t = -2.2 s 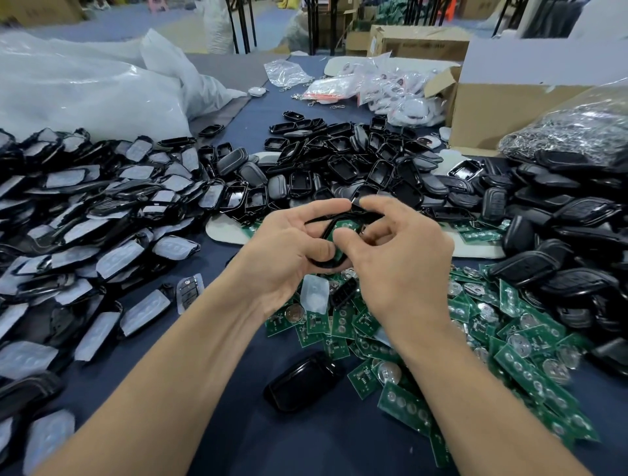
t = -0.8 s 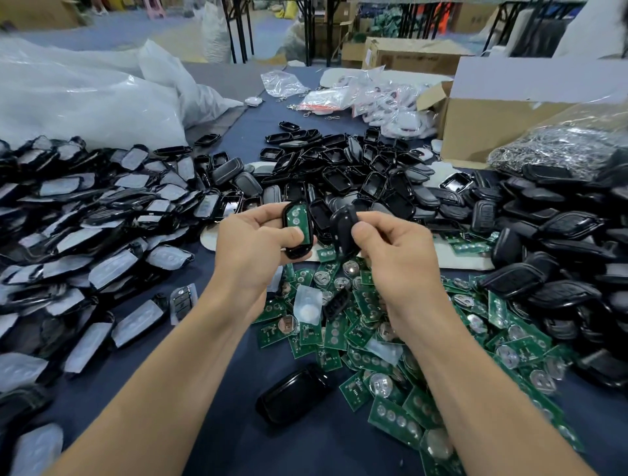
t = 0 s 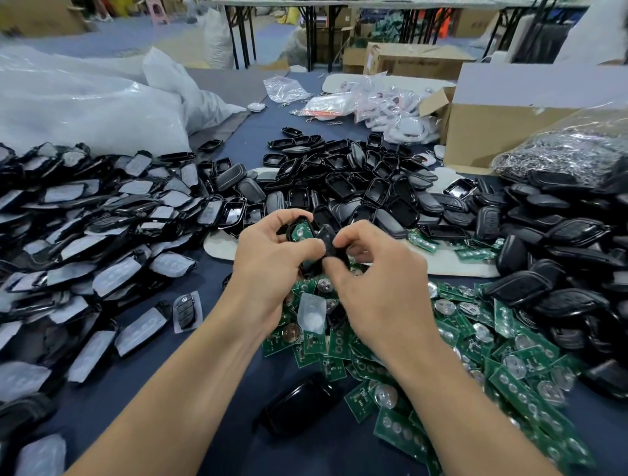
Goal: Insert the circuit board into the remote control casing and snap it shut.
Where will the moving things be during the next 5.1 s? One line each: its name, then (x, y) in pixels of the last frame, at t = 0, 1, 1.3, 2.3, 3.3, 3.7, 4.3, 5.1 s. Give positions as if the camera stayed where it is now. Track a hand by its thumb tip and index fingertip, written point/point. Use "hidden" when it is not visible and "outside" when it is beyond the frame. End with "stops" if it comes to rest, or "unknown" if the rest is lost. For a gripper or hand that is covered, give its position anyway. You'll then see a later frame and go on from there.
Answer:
black remote casing half: (303, 240) (316, 248) (319, 248) (333, 256) (345, 257) (350, 251) (346, 244) (355, 238)
black remote cover with button pad: (329, 246) (326, 246) (328, 246) (338, 254) (347, 253) (351, 247) (346, 240) (355, 233)
left hand: (323, 252)/(316, 219) (315, 259)/(339, 220) (326, 274)/(345, 218) (331, 262)/(334, 236) (321, 239)/(338, 234) (327, 237)/(342, 225) (338, 239)/(346, 226) (346, 247)/(353, 221)
right hand: (323, 259)/(335, 246) (331, 269)/(324, 225) (330, 270)/(327, 224) (340, 273)/(329, 233) (349, 270)/(330, 235) (342, 253)/(335, 223) (347, 246)/(345, 227) (355, 243)/(359, 220)

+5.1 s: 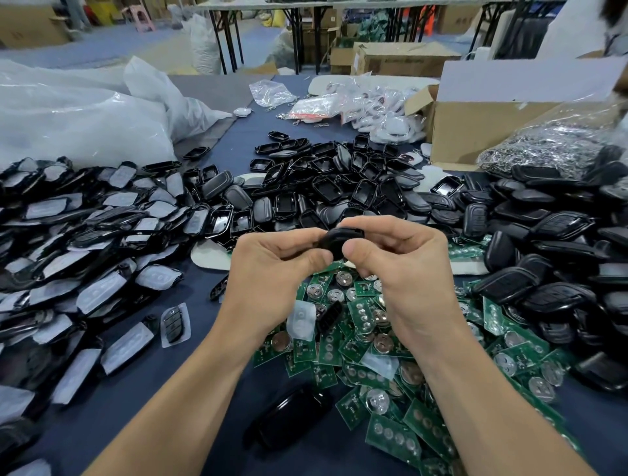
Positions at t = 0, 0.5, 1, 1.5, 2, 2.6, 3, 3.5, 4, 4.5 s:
black remote casing half: (339, 243) (330, 245) (324, 236) (314, 244) (321, 244) (328, 243) (337, 253) (535, 143) hidden hidden
black remote cover with button pad: (339, 238) (330, 242) (325, 232) (314, 240) (321, 241) (328, 239) (337, 249) (535, 139) hidden hidden
black remote casing half: hidden hidden hidden hidden hidden hidden hidden hidden (393, 211) (335, 248)
left hand: (332, 252)/(337, 227) (333, 256)/(335, 220) (320, 242)/(322, 222) (327, 248)/(325, 223) (329, 247)/(328, 232) (329, 257)/(326, 225) (331, 269)/(341, 230) (343, 260)/(328, 212) (315, 248)/(320, 225) (321, 235)/(332, 227)
right hand: (340, 249)/(342, 225) (332, 257)/(324, 237) (334, 248)/(335, 226) (327, 249)/(326, 230) (330, 246)/(326, 235) (341, 259)/(333, 236) (337, 275)/(325, 259) (464, 172)/(462, 166) (404, 228)/(399, 197) (352, 256)/(326, 239)

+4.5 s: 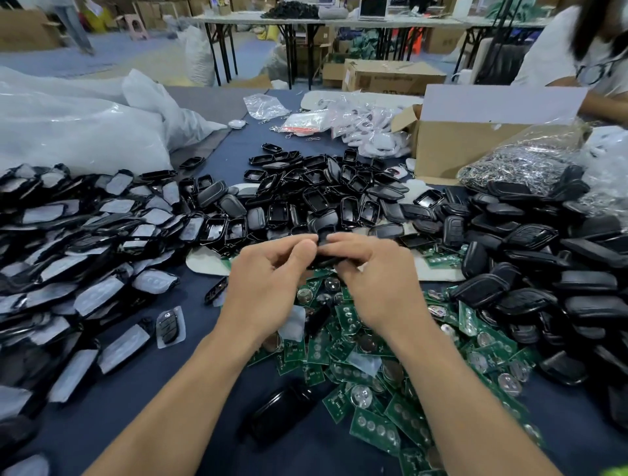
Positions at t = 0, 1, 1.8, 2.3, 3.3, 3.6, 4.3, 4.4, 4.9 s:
black remote casing half: (325, 255) (274, 240) (295, 254) (307, 251) (318, 256) (319, 256) stops
green circuit board: hidden (306, 283) (331, 247) (339, 254) (325, 258) (324, 258) (340, 239) (340, 239) (340, 244)
left hand: (311, 242)/(322, 235) (271, 236)/(275, 227) (294, 246)/(291, 243) (296, 263)/(303, 234) (311, 268)/(311, 243) (312, 271)/(311, 243) (307, 263)/(306, 242) (307, 264)/(307, 242) (299, 260)/(310, 244)
right hand: (340, 262)/(316, 246) (320, 280)/(307, 265) (350, 248)/(333, 255) (351, 248)/(344, 257) (332, 258)/(331, 245) (332, 257)/(331, 246) (346, 242)/(351, 243) (347, 245)/(351, 243) (349, 248)/(351, 236)

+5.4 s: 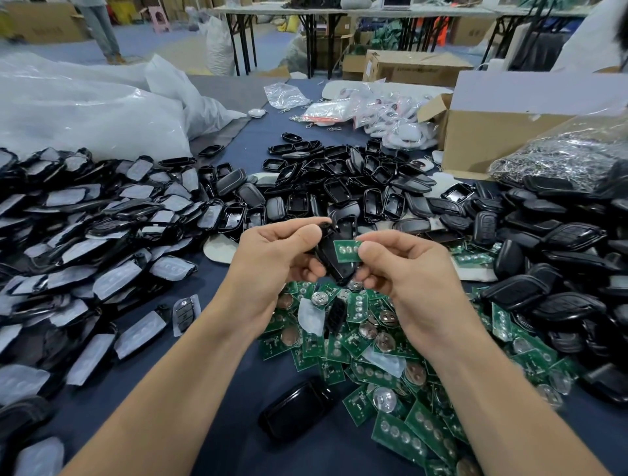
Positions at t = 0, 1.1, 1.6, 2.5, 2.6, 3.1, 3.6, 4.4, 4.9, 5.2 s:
black remote casing half: (334, 255) (343, 244) (349, 249) (334, 255) (323, 252) (210, 209) (250, 222) (303, 249) (299, 244) (304, 244)
green circuit board: (351, 251) (356, 245) (354, 249) (332, 253) (329, 254) (207, 202) (250, 218) (304, 242) (299, 238) (305, 241)
black remote cover with button pad: hidden hidden hidden hidden hidden (267, 287) (288, 268) (335, 249) (352, 242) (345, 245)
left hand: (315, 234)/(330, 226) (338, 253)/(337, 222) (343, 260)/(344, 233) (335, 263)/(351, 239) (325, 252)/(340, 225) (209, 206)/(214, 208) (252, 223)/(246, 217) (319, 259)/(327, 244) (313, 243)/(320, 232) (308, 239)/(329, 230)
right hand: (357, 252)/(357, 246) (367, 237)/(370, 233) (362, 241)/(368, 248) (336, 256)/(336, 260) (337, 250)/(341, 259) (295, 276)/(294, 264) (283, 266)/(291, 256) (335, 265)/(330, 238) (353, 249)/(338, 232) (341, 251)/(336, 236)

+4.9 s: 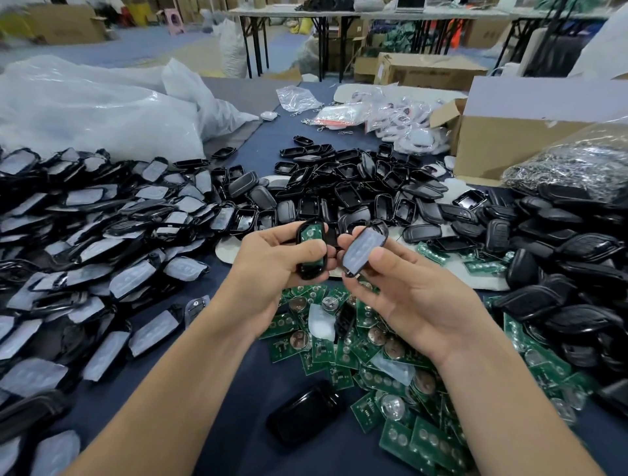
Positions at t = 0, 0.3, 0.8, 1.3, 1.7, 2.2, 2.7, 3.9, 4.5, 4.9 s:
black remote casing half: (311, 248) (316, 248) (338, 244) (350, 248) (343, 254) (338, 249) (347, 255) (341, 248) (363, 275) (346, 271)
green circuit board: (311, 242) (317, 245) hidden hidden hidden hidden hidden (341, 247) (361, 277) (340, 276)
black remote cover with button pad: (364, 248) (357, 250) (357, 240) (356, 247) (349, 253) (343, 248) (351, 252) (396, 240) (361, 255) (346, 258)
left hand: (325, 248)/(333, 237) (320, 243)/(341, 236) (340, 247)/(346, 221) (340, 257)/(350, 224) (341, 277)/(344, 237) (334, 261)/(340, 227) (334, 262)/(348, 228) (327, 247)/(338, 224) (353, 254)/(357, 240) (334, 255)/(342, 247)
right hand: (365, 256)/(350, 238) (353, 257)/(348, 241) (340, 262)/(352, 234) (339, 266)/(348, 238) (333, 273)/(341, 235) (331, 275)/(345, 236) (333, 276)/(348, 233) (401, 235)/(385, 234) (360, 249)/(375, 257) (348, 278)/(344, 235)

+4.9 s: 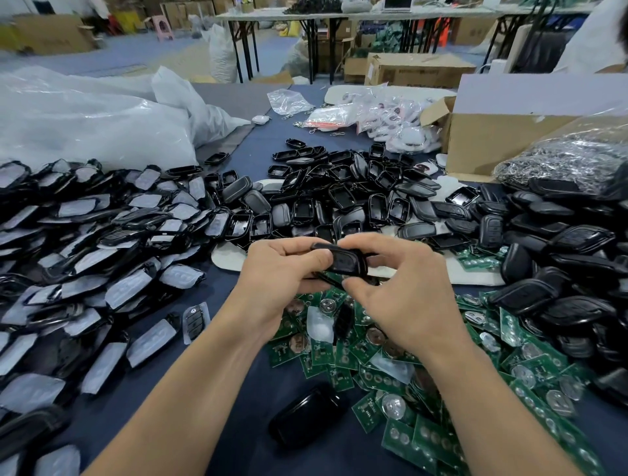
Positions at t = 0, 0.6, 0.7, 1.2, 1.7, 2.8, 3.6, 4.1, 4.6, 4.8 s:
black remote casing half: (341, 273) (337, 261) (337, 258) (331, 257) (334, 257) (334, 253) (337, 246) (344, 251) (343, 253) (336, 248)
green circuit board: (336, 278) (336, 259) (336, 256) hidden hidden hidden hidden hidden hidden hidden
black remote cover with button pad: (341, 260) (344, 240) (348, 238) (338, 255) (340, 256) (335, 249) (338, 241) (344, 247) (344, 249) (340, 245)
left hand: (329, 257)/(336, 249) (330, 262)/(334, 241) (329, 259)/(330, 239) (335, 264)/(329, 239) (341, 272)/(339, 244) (342, 262)/(343, 235) (334, 251)/(339, 230) (347, 255)/(347, 234) (340, 254)/(346, 232) (327, 239)/(329, 223)
right hand: (344, 279)/(337, 238) (350, 260)/(352, 234) (356, 258)/(355, 234) (339, 277)/(338, 249) (335, 279)/(336, 252) (344, 262)/(345, 243) (350, 254)/(351, 233) (345, 258)/(347, 239) (341, 262)/(341, 244) (338, 270)/(335, 262)

